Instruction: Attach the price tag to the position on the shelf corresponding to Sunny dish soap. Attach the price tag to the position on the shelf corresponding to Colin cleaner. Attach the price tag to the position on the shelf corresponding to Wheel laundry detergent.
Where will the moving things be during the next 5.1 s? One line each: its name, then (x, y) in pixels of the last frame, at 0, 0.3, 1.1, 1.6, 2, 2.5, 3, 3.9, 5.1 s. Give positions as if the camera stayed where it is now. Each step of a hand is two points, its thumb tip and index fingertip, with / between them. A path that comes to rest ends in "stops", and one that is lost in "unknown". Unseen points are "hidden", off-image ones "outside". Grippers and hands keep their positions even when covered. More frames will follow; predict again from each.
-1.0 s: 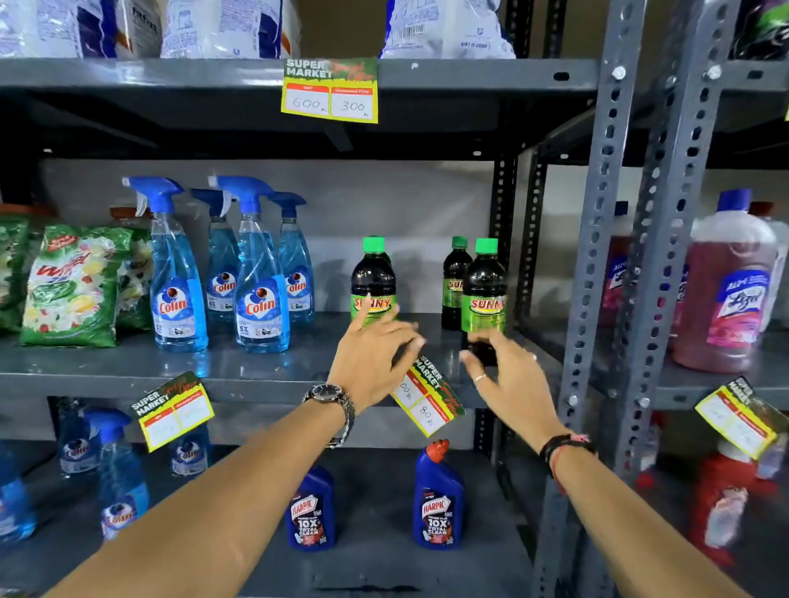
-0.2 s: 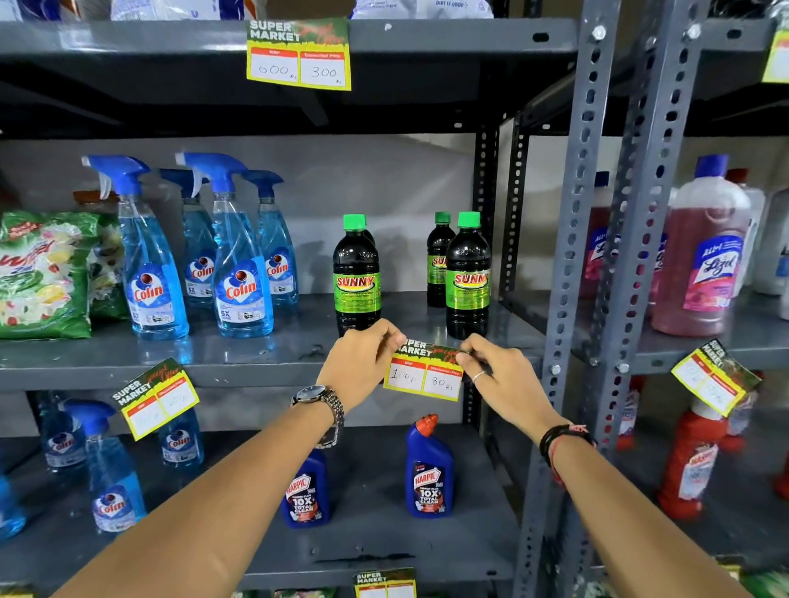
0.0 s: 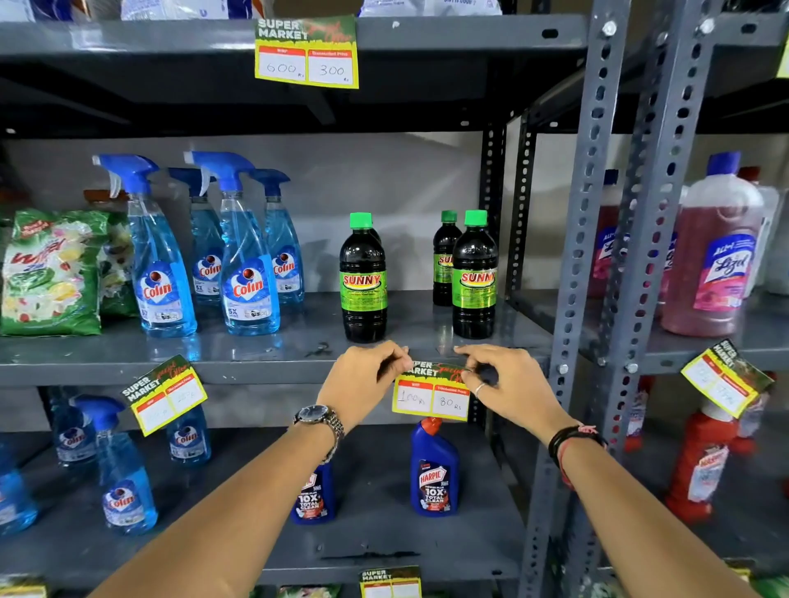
yellow supermarket price tag: (164, 395) (164, 395) (164, 395) (164, 395) (164, 395) (154, 395) (156, 388) (160, 390) (183, 390)
left hand: (406, 361)/(403, 364) (408, 368)/(410, 364) (416, 360)/(394, 361) (368, 371)/(369, 355) (149, 346)/(153, 345) (89, 402)/(125, 391) (107, 369)/(112, 371) (126, 361)/(94, 371) outside
right hand: (467, 376)/(473, 381) (468, 378)/(474, 383) (444, 356)/(467, 347) (489, 357)/(474, 350) (369, 342)/(363, 334) (162, 367)/(171, 351) (189, 364)/(178, 364) (184, 364)/(184, 361) (17, 351)/(27, 338)

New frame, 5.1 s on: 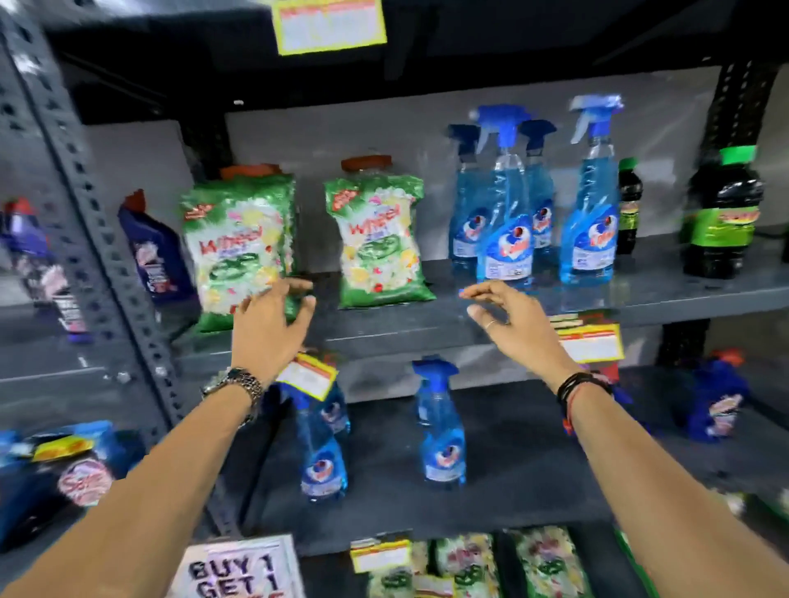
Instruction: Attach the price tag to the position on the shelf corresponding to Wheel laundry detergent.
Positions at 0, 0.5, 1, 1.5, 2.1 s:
yellow supermarket price tag: (304, 372) (297, 365) (320, 359) (321, 372) (318, 368)
left hand: (307, 298)/(307, 287) (275, 331)/(278, 333) (276, 332)/(275, 339) (278, 355)/(280, 354) (292, 339)/(261, 346)
right hand: (471, 310)/(464, 298) (330, 361)/(339, 358) (346, 328)/(348, 333) (346, 340)/(346, 343) (306, 340)/(347, 335)

